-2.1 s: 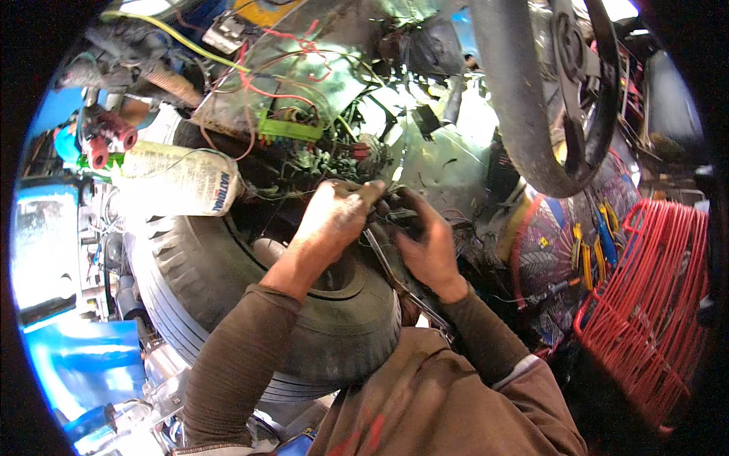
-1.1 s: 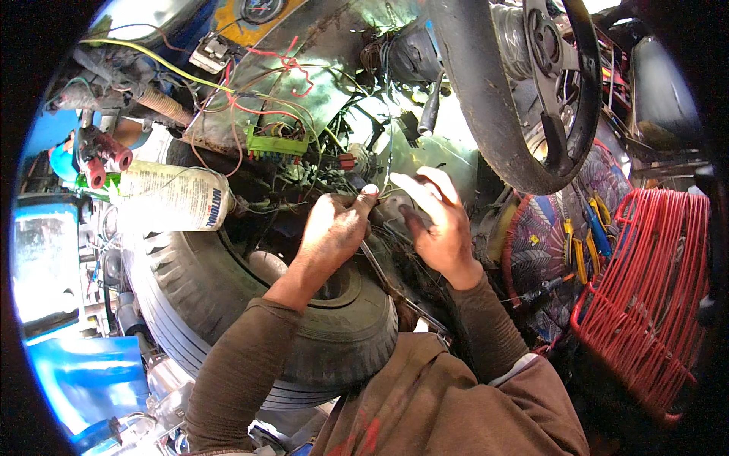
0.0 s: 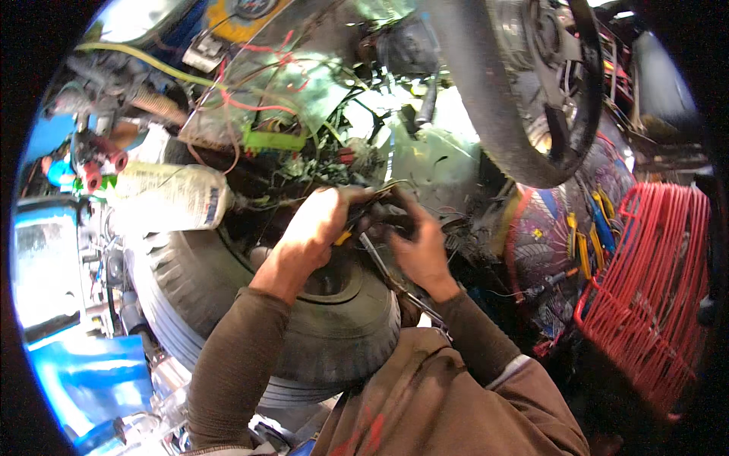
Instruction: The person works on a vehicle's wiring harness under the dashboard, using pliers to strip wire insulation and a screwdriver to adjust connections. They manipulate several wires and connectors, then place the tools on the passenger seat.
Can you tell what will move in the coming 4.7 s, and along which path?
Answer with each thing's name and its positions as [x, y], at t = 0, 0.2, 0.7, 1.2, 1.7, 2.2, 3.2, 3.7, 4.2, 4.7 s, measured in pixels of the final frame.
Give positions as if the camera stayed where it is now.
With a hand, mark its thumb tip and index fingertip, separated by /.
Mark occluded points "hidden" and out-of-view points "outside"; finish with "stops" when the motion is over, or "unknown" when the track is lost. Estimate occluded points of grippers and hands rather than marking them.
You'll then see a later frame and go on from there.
roll of black electrical tape: [391, 217] [392, 202] [356, 180] [410, 197] [396, 200] [383, 169] [364, 169] [385, 159] [415, 171] [418, 159]
wiring harness with black relay block: [364, 210] [371, 201] [380, 202] [382, 200] [373, 200] [375, 194] [385, 181] [384, 187] [388, 179] [425, 164]
left hand: [360, 203]/[372, 189] [372, 189]/[370, 208] [372, 208]/[375, 205] [376, 198]/[369, 196] [374, 185]/[376, 203] [382, 190]/[380, 193] [388, 167]/[382, 185] [397, 186]/[386, 189] [393, 166]/[385, 173] [427, 154]/[421, 171]
right hand: [386, 229]/[391, 192] [386, 213]/[394, 192] [401, 185]/[400, 170] [406, 208]/[419, 203] [389, 214]/[393, 182] [384, 180]/[386, 160] [420, 180]/[414, 164] [398, 170]/[400, 155] [413, 176]/[420, 161] [443, 166]/[441, 149]

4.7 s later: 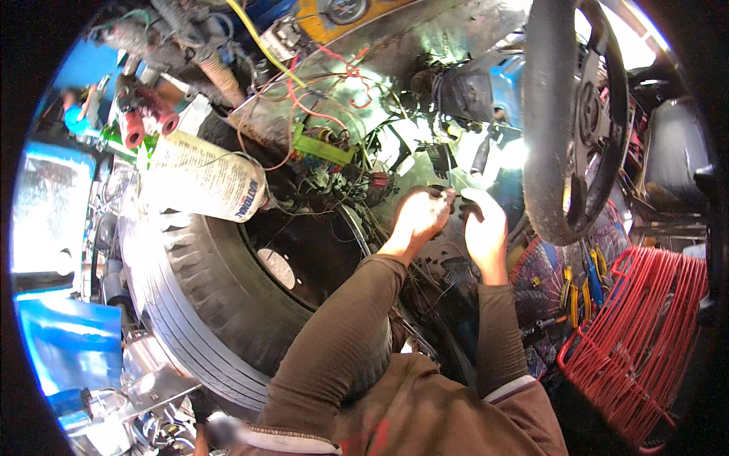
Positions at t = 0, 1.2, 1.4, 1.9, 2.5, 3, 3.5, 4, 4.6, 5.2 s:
roll of black electrical tape: [442, 196] [461, 190] [435, 173] [455, 198] [541, 242] [586, 270] stops
wiring harness with black relay block: [448, 202] [440, 202] [441, 199] [441, 196] [460, 206] [453, 173] [405, 187] [400, 185] [390, 175] [401, 177]
left hand: [452, 193]/[442, 207] [445, 207]/[444, 201] [444, 204]/[439, 203] [442, 181]/[436, 199] [466, 184]/[469, 189] [451, 149]/[452, 156] [414, 134]/[401, 129] [413, 134]/[395, 127] [390, 158]/[363, 127] [401, 156]/[386, 148]
right hand: [464, 207]/[465, 190] [455, 196]/[460, 183] [452, 185]/[456, 167] [458, 186]/[448, 190] [576, 245]/[584, 234] [463, 171]/[461, 160] [438, 163]/[433, 158] [429, 160]/[422, 158] [420, 169]/[421, 173] [449, 164]/[436, 167]

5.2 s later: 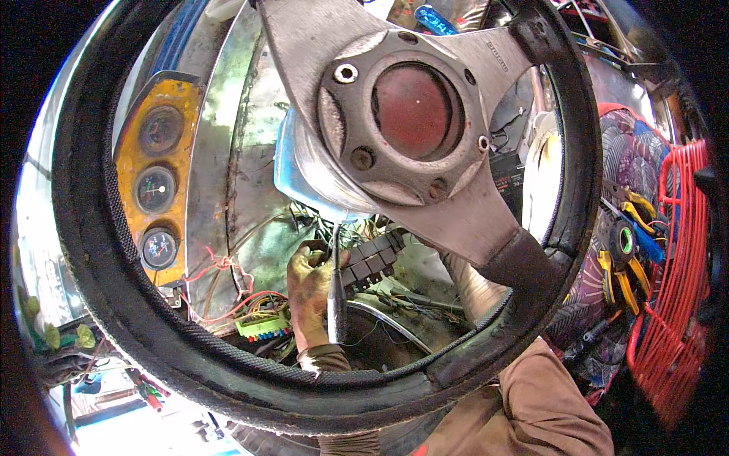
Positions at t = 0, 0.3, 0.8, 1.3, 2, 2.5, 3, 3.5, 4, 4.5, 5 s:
yellow and black utility knife: [606, 277] [606, 277] [606, 277] [606, 277] [606, 277] [606, 277] [606, 277] [606, 277] [607, 270] [575, 281] [419, 251]
wiring harness with black relay block: [367, 259] [371, 255] [364, 255] [390, 236] [377, 244] [386, 238] [392, 229] [389, 240] [388, 234] [385, 245] [392, 235]
left hand: [344, 254]/[330, 252] [334, 241]/[334, 246] [317, 243]/[322, 241] [326, 234]/[323, 238] [321, 222]/[311, 224] [356, 234]/[331, 221] [379, 213]/[379, 208] [400, 216]/[392, 214] [386, 221]/[376, 222] [373, 230]/[367, 236] [393, 224]/[387, 221]
right hand: [410, 203]/[405, 208] [396, 208]/[392, 210] [397, 229]/[387, 214] [404, 204]/[391, 216] [402, 204]/[394, 212] [397, 207]/[395, 214] [401, 214]/[398, 202] [624, 255]/[629, 255] [605, 282]/[618, 279] [615, 312]/[603, 287] [409, 263]/[414, 266]

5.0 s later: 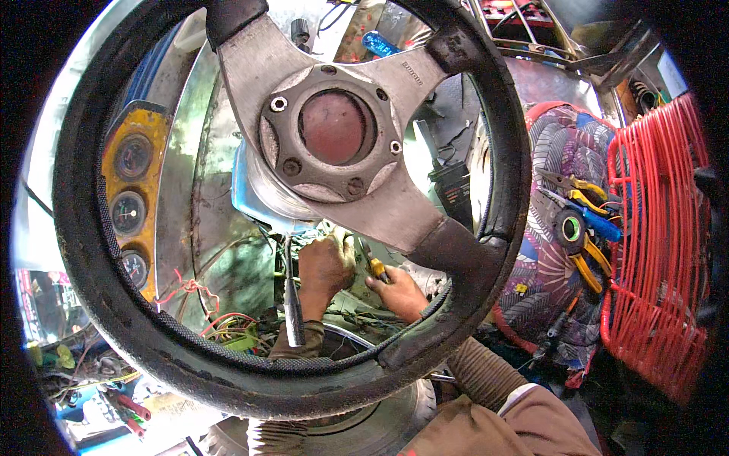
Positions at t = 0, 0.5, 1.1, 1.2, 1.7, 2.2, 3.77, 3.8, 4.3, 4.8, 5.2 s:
yellow and black utility knife: [376, 267] [378, 259] [383, 257] [379, 253] [380, 246] [388, 250] [573, 243] [569, 246] [398, 249] [370, 239] [352, 233]
wiring harness with black relay block: [347, 253] [352, 247] [349, 245] [348, 245] [346, 248] [344, 243] [331, 261] [332, 261] [320, 245] [334, 248] [330, 256]
left hand: [348, 243]/[342, 241] [356, 238]/[346, 243] [346, 243]/[346, 238] [345, 244]/[344, 240] [350, 234]/[347, 227] [364, 239]/[347, 241] [348, 206]/[342, 208] [345, 205]/[340, 209] [316, 242]/[302, 236] [328, 245]/[319, 242] [324, 241]/[321, 244]
right hand: [367, 279]/[373, 282] [366, 271]/[370, 270] [374, 271]/[385, 268] [371, 269]/[384, 266] [377, 260]/[384, 250] [382, 263]/[394, 254] [563, 255]/[577, 247] [558, 256]/[571, 248] [412, 276]/[408, 255] [361, 231]/[362, 220] [363, 241]/[362, 230]

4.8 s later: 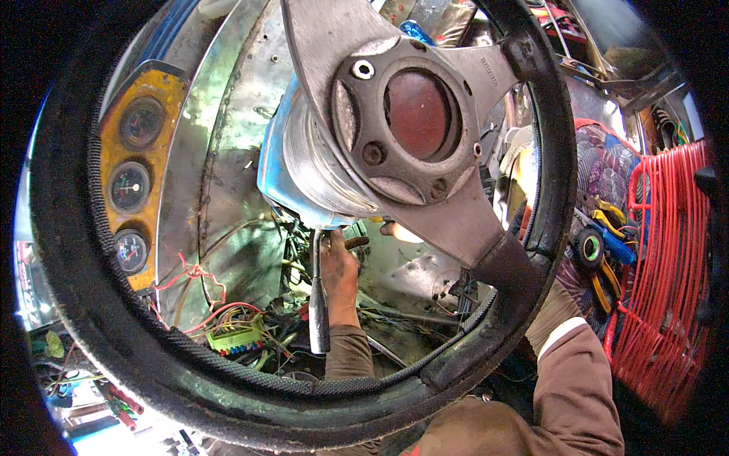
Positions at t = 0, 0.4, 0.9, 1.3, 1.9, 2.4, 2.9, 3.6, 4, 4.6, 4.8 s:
yellow and black utility knife: [387, 234] [367, 225] [362, 226] [362, 221] [363, 221] [363, 222] [374, 227] [580, 262] [573, 274] stops
wiring harness with black relay block: [347, 239] [345, 248] [346, 248] [340, 250] [329, 251] [327, 249] [338, 251] [341, 244] stops
left hand: [342, 236]/[331, 232] [340, 231]/[335, 235] [334, 244]/[330, 239] [336, 229]/[322, 230] [337, 227]/[326, 228] [336, 232]/[333, 230] [336, 240]/[332, 230] [353, 231]/[344, 230] [360, 237]/[333, 222] [343, 238]/[341, 228] [336, 240]/[334, 232]
right hand: [377, 225]/[379, 212] [378, 235]/[377, 223] [369, 236]/[363, 224] [365, 234]/[362, 222] [375, 237]/[376, 227] [372, 240]/[375, 232] [373, 243]/[379, 239] [571, 270]/[584, 250] [351, 239]/[349, 228] [359, 217]/[356, 200] [362, 243]/[354, 231]

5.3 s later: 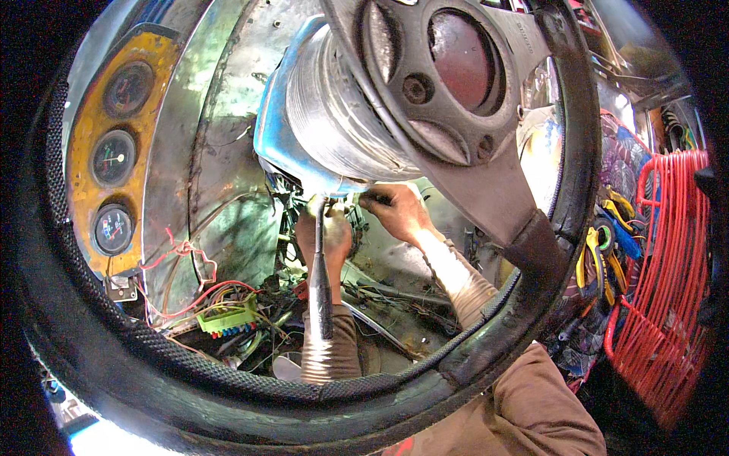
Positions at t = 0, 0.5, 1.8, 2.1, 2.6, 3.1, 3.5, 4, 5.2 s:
left hand: [334, 205]/[330, 202] [328, 210]/[328, 205] [325, 211]/[329, 208] [334, 208]/[331, 207] [331, 211]/[327, 212] [325, 211]/[322, 212] [327, 209]/[319, 209] [332, 205]/[320, 207] [329, 209]/[312, 208]
right hand: [360, 204]/[357, 197] [341, 188]/[342, 172] [343, 197]/[351, 184] [346, 200]/[355, 198] [357, 208]/[349, 194] [341, 208]/[332, 194] [338, 212]/[343, 205] [338, 205]/[344, 202] [349, 205]/[329, 198]

